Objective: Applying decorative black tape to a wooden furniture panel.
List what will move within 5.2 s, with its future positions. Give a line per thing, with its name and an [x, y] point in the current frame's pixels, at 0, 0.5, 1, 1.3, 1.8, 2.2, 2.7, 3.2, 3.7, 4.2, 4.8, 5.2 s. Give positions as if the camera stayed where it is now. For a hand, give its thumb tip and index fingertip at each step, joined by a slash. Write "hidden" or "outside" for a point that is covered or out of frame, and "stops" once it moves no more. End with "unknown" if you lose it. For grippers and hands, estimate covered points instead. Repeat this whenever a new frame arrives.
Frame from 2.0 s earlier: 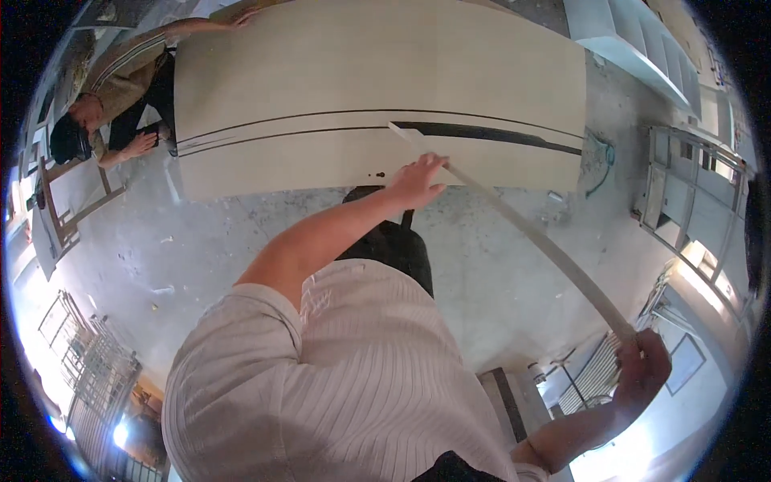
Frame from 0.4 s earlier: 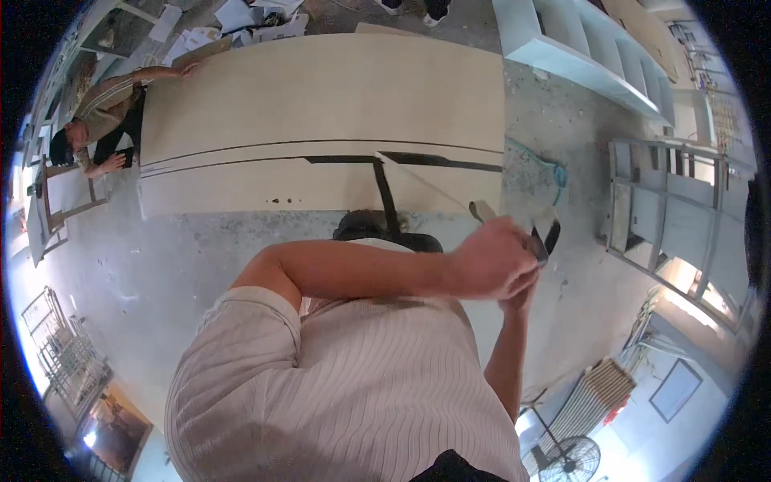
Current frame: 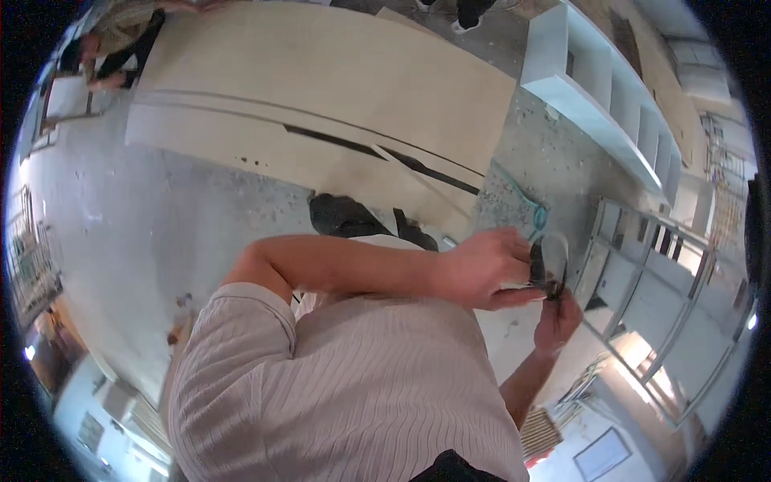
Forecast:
long black tape strip with pale backing: [548, 259] [593, 288] [623, 292] [631, 292] [524, 220] [453, 232] [385, 236] [543, 195] hidden hidden hidden hidden
left hand: [531, 298]/[540, 283] [546, 245]/[542, 227] [508, 234]/[508, 227] [525, 235]/[523, 229] [521, 238]/[512, 225] [447, 240]/[442, 227] [385, 220]/[386, 203] [395, 229]/[391, 216] [362, 262]/[351, 260] [374, 259]/[362, 257] stops
right hand: [551, 291]/[547, 284] [633, 311]/[629, 301] [669, 338]/[668, 322] [677, 349]/[680, 330] [513, 266]/[511, 255] [463, 228]/[448, 222] [387, 267]/[391, 231] [540, 191]/[548, 193] [493, 197]/[492, 197] [431, 167]/[432, 166] [421, 163]/[420, 160] [422, 162]/[423, 161]

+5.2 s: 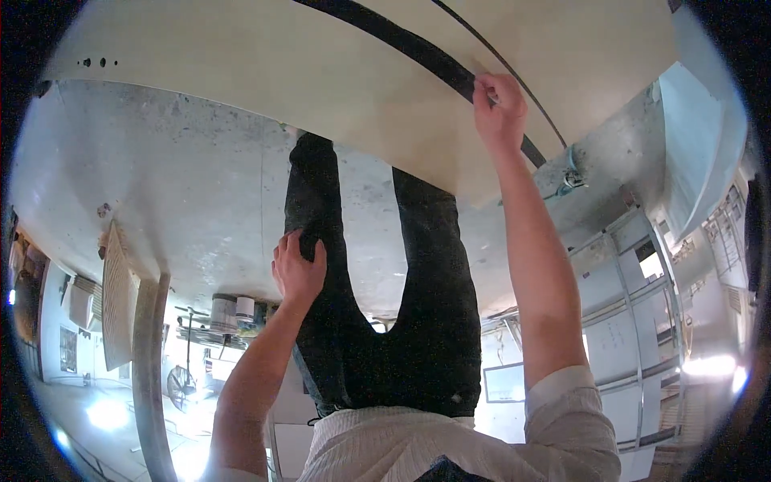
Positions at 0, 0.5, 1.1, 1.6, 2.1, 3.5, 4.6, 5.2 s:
thin black tape offcut: [476, 78] [476, 78] [476, 78] [476, 78] [476, 78] [472, 79] [458, 48] hidden
right hand: [482, 81]/[484, 79] [480, 81]/[482, 78] [484, 86]/[488, 81] [478, 79]/[483, 77] [480, 84]/[483, 79] [477, 84]/[483, 85] [492, 89]/[487, 89] [559, 236]/[566, 221]

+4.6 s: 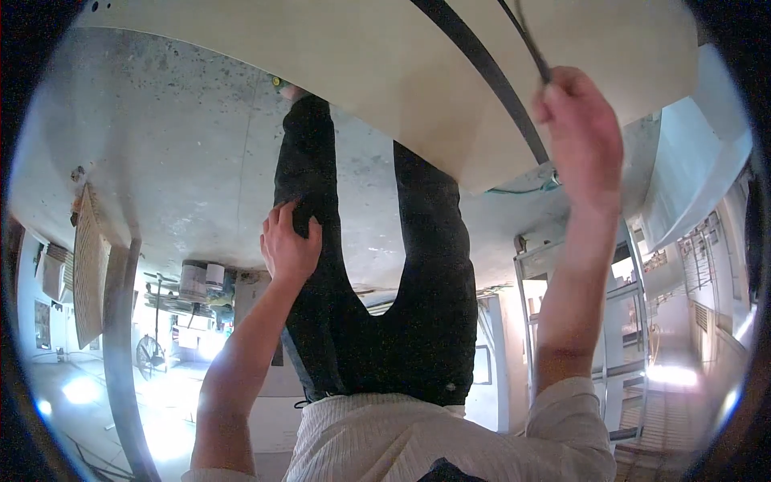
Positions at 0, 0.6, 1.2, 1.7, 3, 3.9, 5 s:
left hand: [311, 222]/[294, 203] [301, 224]/[276, 207] [271, 258]/[250, 237] [245, 353]/[251, 342] [107, 380]/[97, 353] unknown
right hand: [543, 91]/[535, 88] [544, 231]/[552, 217] [527, 222]/[524, 223] [488, 319]/[479, 300] [110, 419]/[115, 399] unknown

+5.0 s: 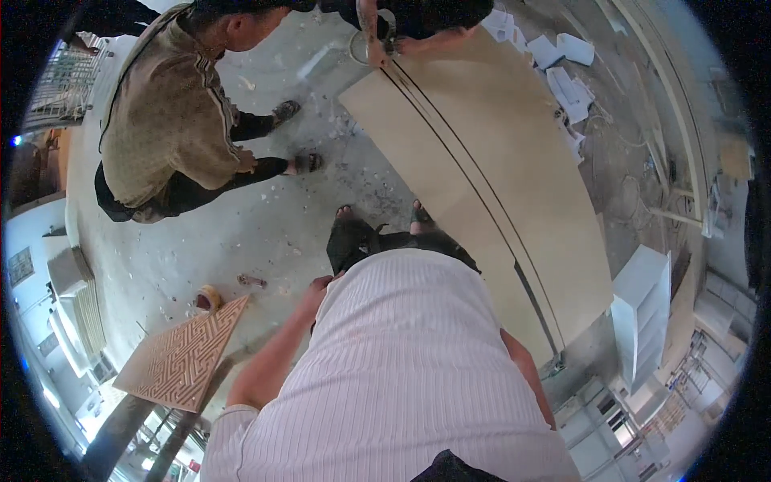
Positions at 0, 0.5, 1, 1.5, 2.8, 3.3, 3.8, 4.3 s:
left hand: [341, 276]/[338, 288] [339, 262]/[335, 266] [346, 309]/[344, 313] [340, 271]/[339, 276] [349, 278]/[344, 284] [350, 278]/[345, 283] [359, 233]/[347, 228] [370, 189]/[360, 183]

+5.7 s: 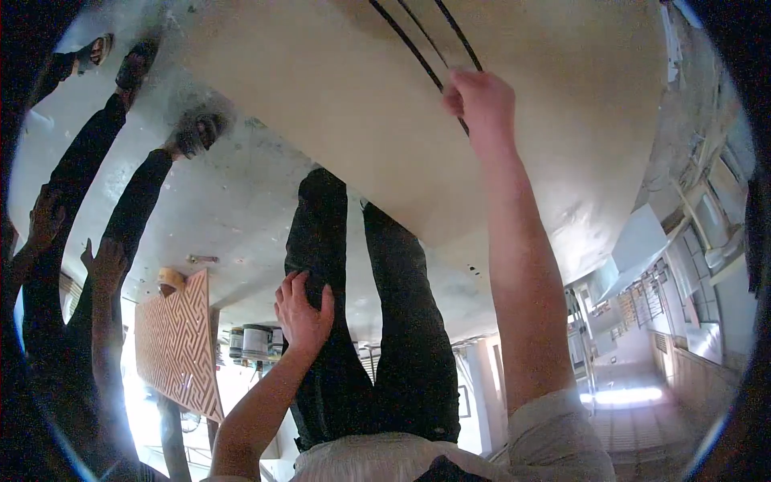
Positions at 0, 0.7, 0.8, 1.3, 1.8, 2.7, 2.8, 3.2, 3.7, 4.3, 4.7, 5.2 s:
right hand: [454, 76]/[454, 84] [445, 61]/[448, 71] [444, 59]/[447, 71] [452, 64]/[453, 71] [443, 57]/[450, 64] [424, 38]/[432, 45] [428, 46]/[433, 55] [428, 34]/[434, 33] [450, 70]/[451, 76] [454, 85]/[456, 91] [454, 78]/[454, 85] [436, 43]/[440, 53]

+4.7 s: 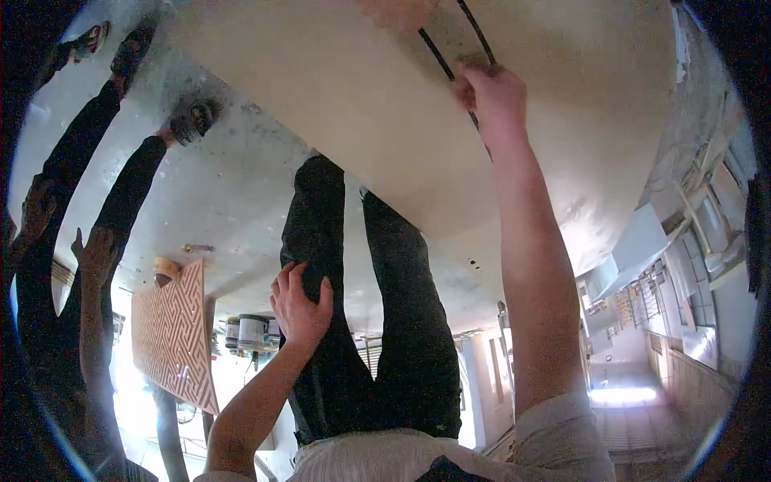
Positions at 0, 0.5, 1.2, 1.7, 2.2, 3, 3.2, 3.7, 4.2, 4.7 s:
left hand: [322, 284]/[300, 267] [320, 284]/[297, 267] [318, 286]/[293, 270] [312, 286]/[287, 271] [310, 286]/[287, 268] [311, 286]/[289, 270] [312, 285]/[290, 269] [309, 287]/[287, 270] stops
right hand: [458, 59]/[457, 67] [439, 22]/[443, 34] outside outside outside outside outside outside outside outside

